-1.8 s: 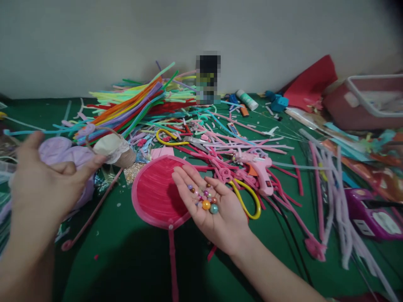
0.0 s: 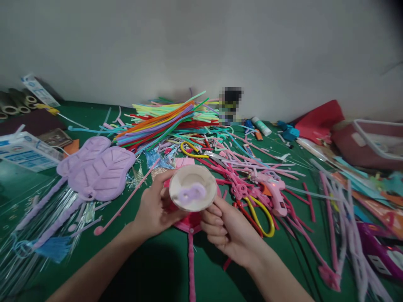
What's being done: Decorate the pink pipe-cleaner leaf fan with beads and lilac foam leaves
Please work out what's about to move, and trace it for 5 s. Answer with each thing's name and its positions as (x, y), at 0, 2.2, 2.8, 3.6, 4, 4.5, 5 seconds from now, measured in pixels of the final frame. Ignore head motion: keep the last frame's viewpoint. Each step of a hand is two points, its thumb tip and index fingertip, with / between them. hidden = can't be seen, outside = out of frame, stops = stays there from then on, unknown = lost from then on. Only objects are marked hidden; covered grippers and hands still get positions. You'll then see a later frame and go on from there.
small paper cup basket with lilac bow: (192, 190) (181, 192) (209, 219) (197, 227) (199, 217) stops
left hand: (188, 206)/(180, 176) (164, 177)/(178, 203) (194, 226)/(198, 193) (197, 232)/(198, 220) (199, 229)/(195, 221) (202, 228)/(197, 209) (202, 225)/(198, 207)
right hand: (208, 186)/(217, 214) (185, 171)/(209, 189) (244, 207)/(249, 236) (210, 218)/(204, 224) (207, 201)/(197, 202) (194, 196)/(209, 209) (158, 206)/(200, 219)

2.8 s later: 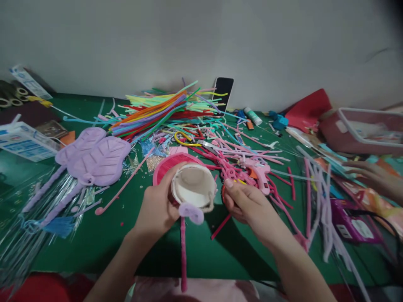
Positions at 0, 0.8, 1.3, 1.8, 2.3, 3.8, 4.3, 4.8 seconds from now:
small paper cup basket with lilac bow: (193, 189) (183, 198) (187, 193) (188, 193) (188, 193) (163, 210) (173, 203) (182, 195)
handful of colorful beads: hidden hidden (185, 198) (186, 197) hidden (158, 208) (169, 204) (180, 200)
left hand: (184, 201)/(188, 174) (187, 207)/(189, 198) (189, 205)/(186, 199) (192, 204)/(188, 190) (192, 202)/(189, 188) (154, 217)/(165, 207) unknown
right hand: (224, 180)/(229, 206) (197, 193)/(192, 199) (195, 179)/(186, 180) (182, 173)/(195, 184) (148, 178)/(186, 191) (221, 206)/(202, 208) (199, 217)/(200, 227) (199, 231)/(211, 242)

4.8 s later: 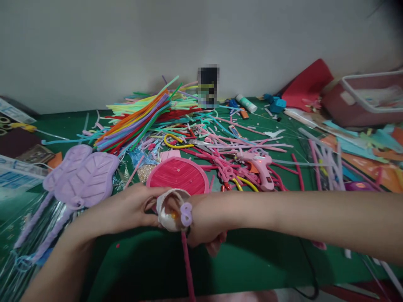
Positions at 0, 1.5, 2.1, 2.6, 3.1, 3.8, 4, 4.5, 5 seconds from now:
small paper cup basket with lilac bow: (174, 210) (182, 214) (184, 215) (180, 214) (159, 184) (140, 159) (139, 159) (135, 158) (139, 159)
handful of colorful beads: (172, 216) (180, 211) (183, 213) (179, 210) (163, 188) (145, 161) hidden hidden hidden
left hand: (172, 219)/(184, 207) (177, 226)/(183, 203) stops
right hand: (196, 249)/(211, 261) (204, 228)/(188, 215) (205, 215)/(203, 218) (200, 222)/(198, 221) (218, 222)/(207, 222) (193, 181)/(195, 181) (189, 182)/(190, 184) (181, 185)/(179, 187) (178, 171)/(174, 174)

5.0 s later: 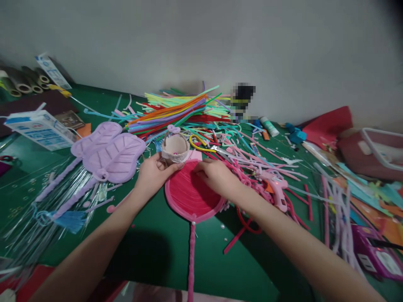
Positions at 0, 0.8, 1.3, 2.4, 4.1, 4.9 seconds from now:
small paper cup basket with lilac bow: (174, 149) (165, 146) (162, 150) (165, 146) stops
lilac leaf fan with blue tassel: (115, 157) (115, 157) (115, 157) (200, 158) (181, 159) (212, 146)
left hand: (183, 165)/(173, 164) (175, 158)/(166, 159) (166, 163)/(155, 156) (194, 217)/(176, 231) (202, 179)/(198, 182) (222, 180)/(212, 179)
right hand: (201, 171)/(196, 172) (202, 160)/(196, 157) (203, 212)/(200, 213) (219, 205)/(207, 186) (213, 197)/(215, 188) (230, 175)/(222, 174)

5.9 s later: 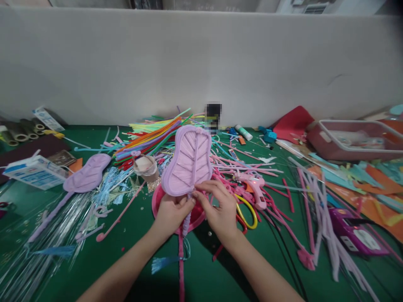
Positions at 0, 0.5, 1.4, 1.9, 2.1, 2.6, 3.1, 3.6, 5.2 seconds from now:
lilac leaf fan with blue tassel: (188, 161) (177, 158) (184, 158) (184, 159) (184, 160) (177, 161) (182, 162) (182, 158) (166, 161)
left hand: (200, 200)/(191, 197) (185, 182)/(176, 186) (192, 190)/(176, 204) (193, 192)/(174, 201) (193, 192)/(174, 202) (193, 194)/(180, 194) (194, 195)/(186, 190) (192, 191)/(181, 187) (190, 194)/(184, 198)
right hand: (194, 192)/(193, 189) (213, 234)/(209, 232) (189, 183)/(187, 180) (189, 184)/(187, 182) (189, 185)/(188, 182) (189, 185)/(188, 183) (190, 187)/(188, 185) (196, 182)/(192, 179) (212, 170)/(212, 162)

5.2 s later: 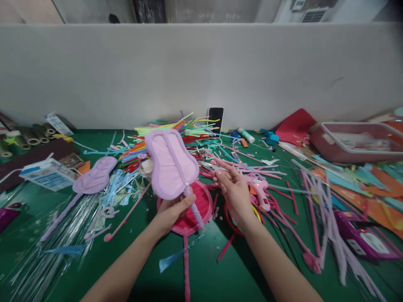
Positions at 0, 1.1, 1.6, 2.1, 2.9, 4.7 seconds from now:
lilac leaf fan with blue tassel: (171, 163) (204, 186) (184, 209) (179, 205) stops
left hand: (196, 195)/(189, 199) (208, 233)/(198, 232) (176, 225)/(179, 218) (156, 223)/(154, 229) (177, 188)/(178, 176) (182, 185)/(186, 184)
right hand: (216, 171)/(216, 164) (219, 154)/(216, 151) (234, 187)/(230, 187) (230, 233)/(221, 235) (224, 181)/(224, 178) unknown

